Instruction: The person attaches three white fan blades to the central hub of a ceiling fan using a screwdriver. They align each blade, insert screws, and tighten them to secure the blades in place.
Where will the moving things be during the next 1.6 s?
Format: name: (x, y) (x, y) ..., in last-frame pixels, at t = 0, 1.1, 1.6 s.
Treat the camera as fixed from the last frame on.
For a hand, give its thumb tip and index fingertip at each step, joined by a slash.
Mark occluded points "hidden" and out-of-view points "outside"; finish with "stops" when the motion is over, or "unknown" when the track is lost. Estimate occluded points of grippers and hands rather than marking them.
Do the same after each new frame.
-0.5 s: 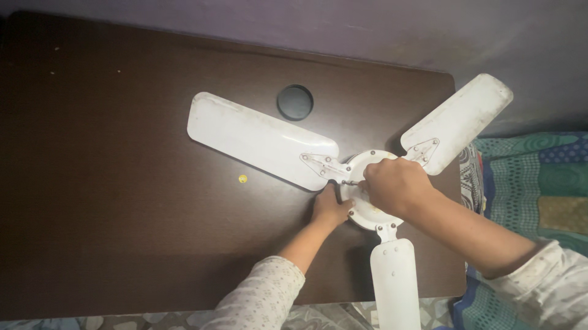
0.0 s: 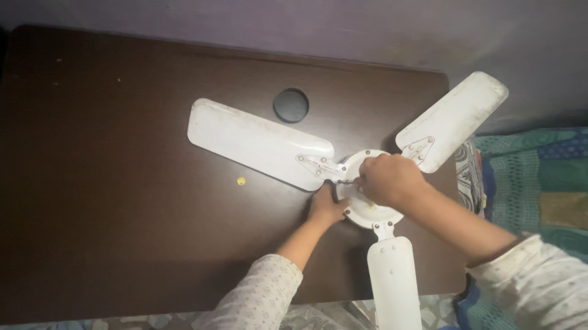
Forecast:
black-handled screwdriver: (356, 182) (294, 219) (315, 238)
white fan blade: (261, 145) (261, 145) (271, 158)
left hand: (350, 202)/(336, 194) (273, 213)/(246, 198) (343, 211)/(325, 166)
right hand: (359, 185)/(371, 182) (310, 234)/(299, 214) (373, 205)/(373, 187)

